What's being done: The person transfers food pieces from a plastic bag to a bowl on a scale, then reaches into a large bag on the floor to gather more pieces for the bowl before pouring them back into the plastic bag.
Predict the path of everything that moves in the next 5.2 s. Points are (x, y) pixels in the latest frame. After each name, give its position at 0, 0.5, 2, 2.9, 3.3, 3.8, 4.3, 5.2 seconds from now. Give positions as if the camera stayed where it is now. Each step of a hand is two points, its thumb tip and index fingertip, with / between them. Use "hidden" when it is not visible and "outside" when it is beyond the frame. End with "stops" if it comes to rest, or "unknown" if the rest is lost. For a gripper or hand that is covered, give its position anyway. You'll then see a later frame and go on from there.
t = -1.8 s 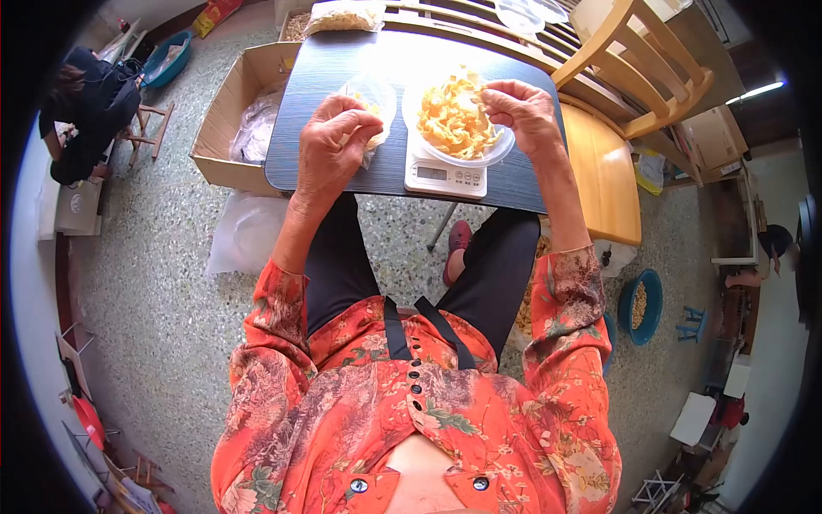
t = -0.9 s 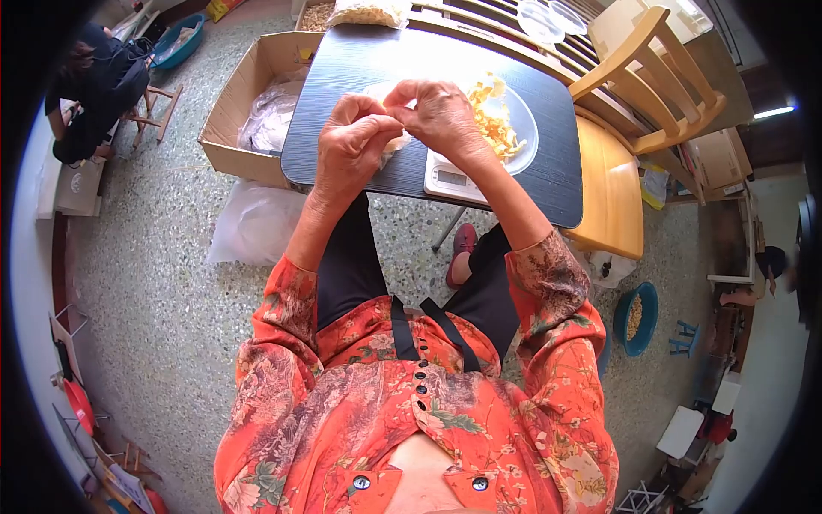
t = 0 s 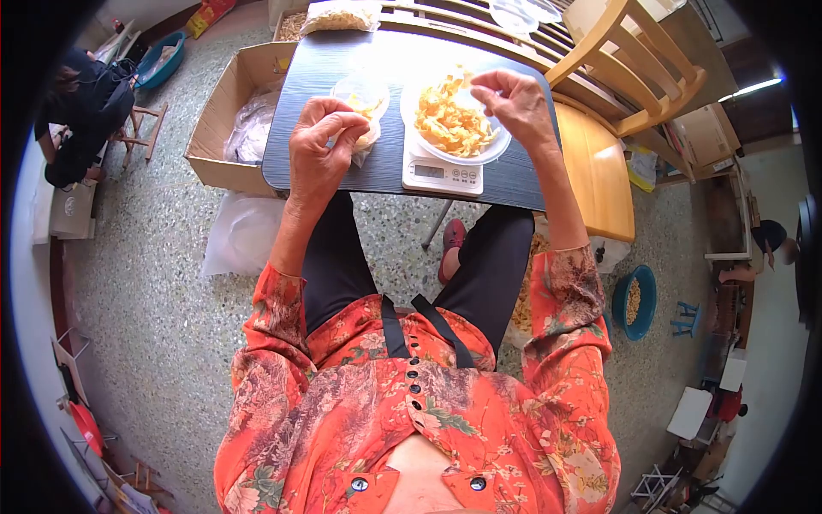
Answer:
small clear plastic bag: (362, 113) (367, 112) (352, 131) (339, 116) (331, 93) (333, 120) (354, 126) (353, 115)
left hand: (364, 127)/(365, 119) (371, 128)/(372, 120) (349, 118)/(351, 113) (337, 106)/(300, 61) (357, 115)/(315, 89) (306, 128)/(302, 94) (345, 144)/(344, 136) (357, 129)/(359, 118)
right hand: (468, 90)/(468, 79) (439, 126)/(433, 114) (360, 160)/(342, 117) (341, 90)/(346, 87) (347, 72)/(354, 75) (354, 122)/(336, 118) (370, 123)/(361, 120) (461, 138)/(464, 121)

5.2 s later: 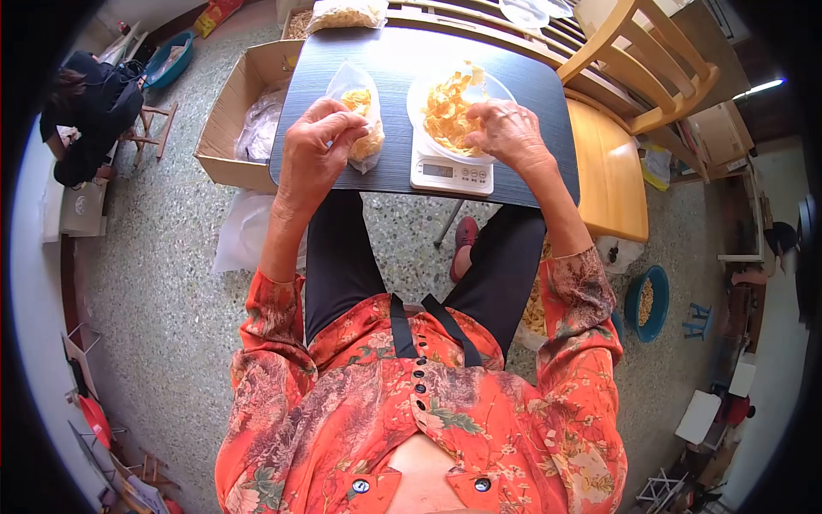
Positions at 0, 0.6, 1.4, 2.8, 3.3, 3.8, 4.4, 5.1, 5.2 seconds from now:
small clear plastic bag: (358, 116) (364, 114) (365, 129) (369, 112) (372, 113) (378, 111) (378, 116) (355, 121) (359, 126)
handful of yellow food pieces: hidden hidden hidden hidden (469, 112) (508, 76) (391, 72) hidden hidden
left hand: (363, 130)/(364, 119) (369, 126)/(374, 115) (373, 131)/(376, 121) (371, 129)/(374, 118) (374, 127)/(377, 118) (386, 125)/(389, 115) (388, 131)/(389, 121) (357, 127)/(357, 116) (358, 128)/(358, 118)
right hand: (471, 137)/(474, 120) (481, 108)/(483, 111) (367, 111)/(370, 106) (471, 103)/(474, 95) (466, 111)/(473, 101) (493, 77)/(491, 82) (382, 77)/(387, 78) (383, 129)/(356, 106) (378, 162)/(354, 123)

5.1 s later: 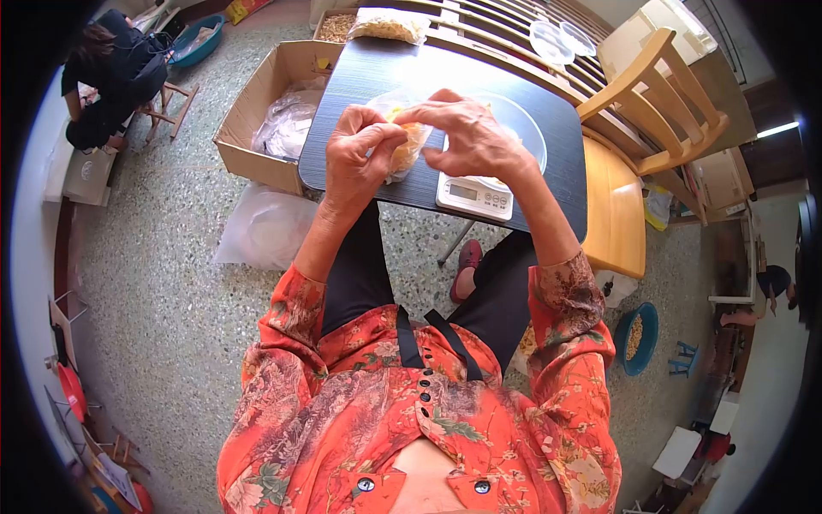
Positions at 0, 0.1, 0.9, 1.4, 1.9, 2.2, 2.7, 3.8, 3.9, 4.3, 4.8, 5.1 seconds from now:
small clear plastic bag: (401, 134) (404, 139) (418, 129) (420, 126) (425, 124) (421, 129) (411, 139) (423, 129) stops
handful of yellow food pieces: hidden hidden hidden (495, 131) (512, 111) (429, 100) hidden hidden hidden hidden hidden hidden
handful of yellow food pieces: hidden hidden hidden hidden hidden hidden hidden (487, 154) (486, 152) (503, 143) (530, 112) (479, 91)
left hand: (401, 139)/(404, 129) (402, 141)/(405, 131) (425, 138)/(424, 130) (425, 143)/(425, 134) (430, 143)/(433, 133) (425, 145)/(428, 137) (416, 144)/(419, 134) (424, 142)/(428, 135) (426, 142)/(430, 135) (426, 144)/(430, 136) stops
right hand: (425, 146)/(403, 118) (414, 176)/(396, 134) (470, 138)/(479, 121) (494, 129)/(497, 123) (524, 116)/(515, 115) (443, 106)/(444, 100) (411, 125)/(414, 125) (496, 165)/(489, 154) (494, 161)/(486, 152) (509, 136)/(503, 131) (543, 115)/(538, 107) (492, 87)/(488, 82)

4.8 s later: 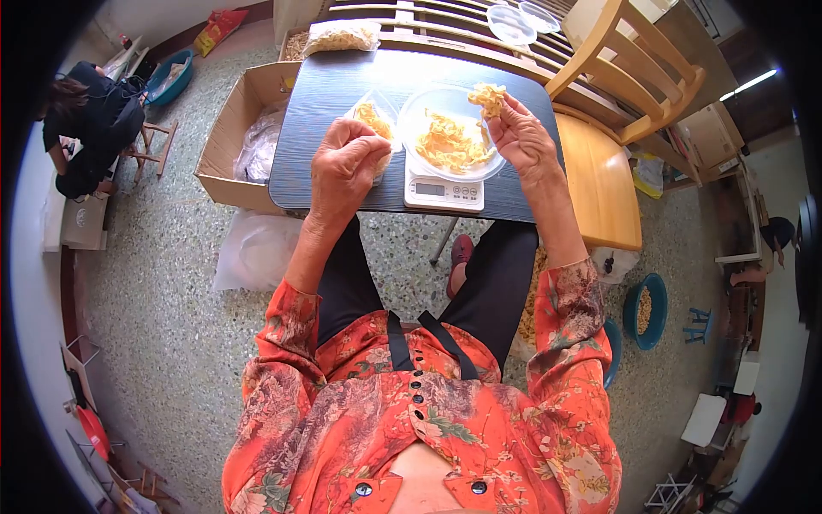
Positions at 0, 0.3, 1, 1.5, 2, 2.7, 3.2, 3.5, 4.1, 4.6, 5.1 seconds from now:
small clear plastic bag: (375, 127) (374, 130) (363, 146) (360, 135) (368, 132) (373, 129) (359, 146) (362, 146) (370, 134) (373, 132) (378, 128)
handful of yellow food pieces: (487, 98) (424, 86) hidden hidden hidden hidden hidden hidden hidden hidden hidden
handful of yellow food pieces: hidden hidden hidden hidden (443, 130) (478, 91) (355, 124) hidden hidden hidden hidden
handful of yellow food pieces: hidden hidden hidden hidden hidden hidden hidden hidden hidden (447, 137) (463, 94)
left hand: (382, 151)/(386, 142) (384, 152)/(385, 143) (366, 149)/(368, 140) (361, 138)/(357, 134) (369, 147)/(366, 142) (381, 149)/(383, 140) (366, 154)/(366, 143) (369, 153)/(370, 143) (376, 149)/(375, 142) (378, 149)/(377, 142) (385, 148)/(385, 140)
right hand: (500, 98)/(494, 91) (435, 79)/(432, 75) (370, 146)/(361, 142) (455, 113)/(454, 109) (442, 135)/(440, 116) (480, 84)/(474, 84) (369, 125)/(358, 114) (370, 142)/(352, 140) (457, 163)/(443, 135) (453, 135)/(445, 127) (462, 93)/(456, 83)

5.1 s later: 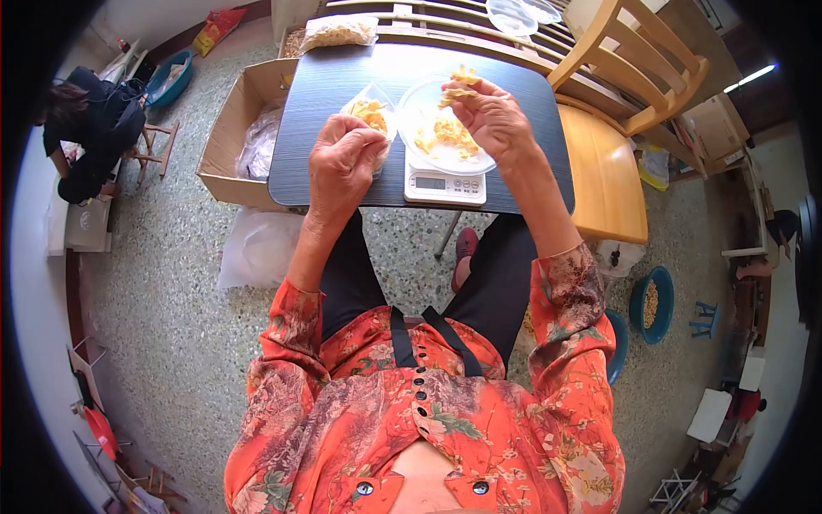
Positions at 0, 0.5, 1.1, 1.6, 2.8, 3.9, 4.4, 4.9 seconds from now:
small clear plastic bag: (372, 123) (355, 138) (360, 137) (364, 131) (365, 129) (356, 135) (360, 130) (364, 127)
handful of yellow food pieces: (460, 86) (352, 120) hidden hidden hidden hidden hidden hidden
handful of yellow food pieces: hidden hidden hidden (458, 133) (472, 120) (359, 127) hidden hidden
left hand: (380, 143)/(379, 136) (362, 148)/(361, 140) (364, 141)/(361, 135) (365, 143)/(363, 139) (366, 147)/(365, 140) (366, 157)/(365, 150) (366, 154)/(365, 146) (370, 152)/(369, 144)
right hand: (459, 85)/(452, 76) (374, 116)/(356, 110) (376, 154)/(355, 132) (472, 134)/(460, 120) (465, 108)/(468, 100) (361, 115)/(360, 116) (450, 129)/(448, 108) (449, 149)/(441, 112)

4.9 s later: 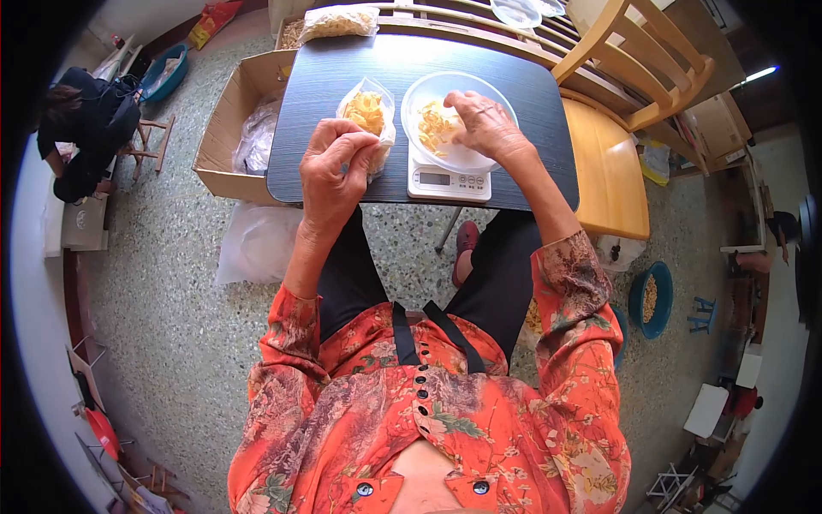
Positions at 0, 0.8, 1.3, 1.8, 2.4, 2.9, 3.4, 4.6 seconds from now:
small clear plastic bag: (369, 121) (365, 120) (364, 120) (355, 132) (352, 140) (357, 128) (360, 130) (355, 141)
handful of yellow food pieces: (437, 126) (438, 120) (476, 88) (354, 112) hidden hidden hidden hidden
left hand: (374, 147)/(373, 138) (371, 145)/(370, 136) (372, 145)/(373, 135) (363, 144)/(363, 135) (361, 145)/(359, 134) (357, 139)/(354, 131) (359, 139)/(358, 132) (354, 143)/(354, 140)
right hand: (454, 142)/(446, 104) (435, 126)/(433, 116) (476, 77)/(470, 75) (360, 112)/(361, 107) (360, 127)/(361, 129) (441, 93)/(435, 89) (452, 134)/(455, 128) (360, 166)/(355, 144)

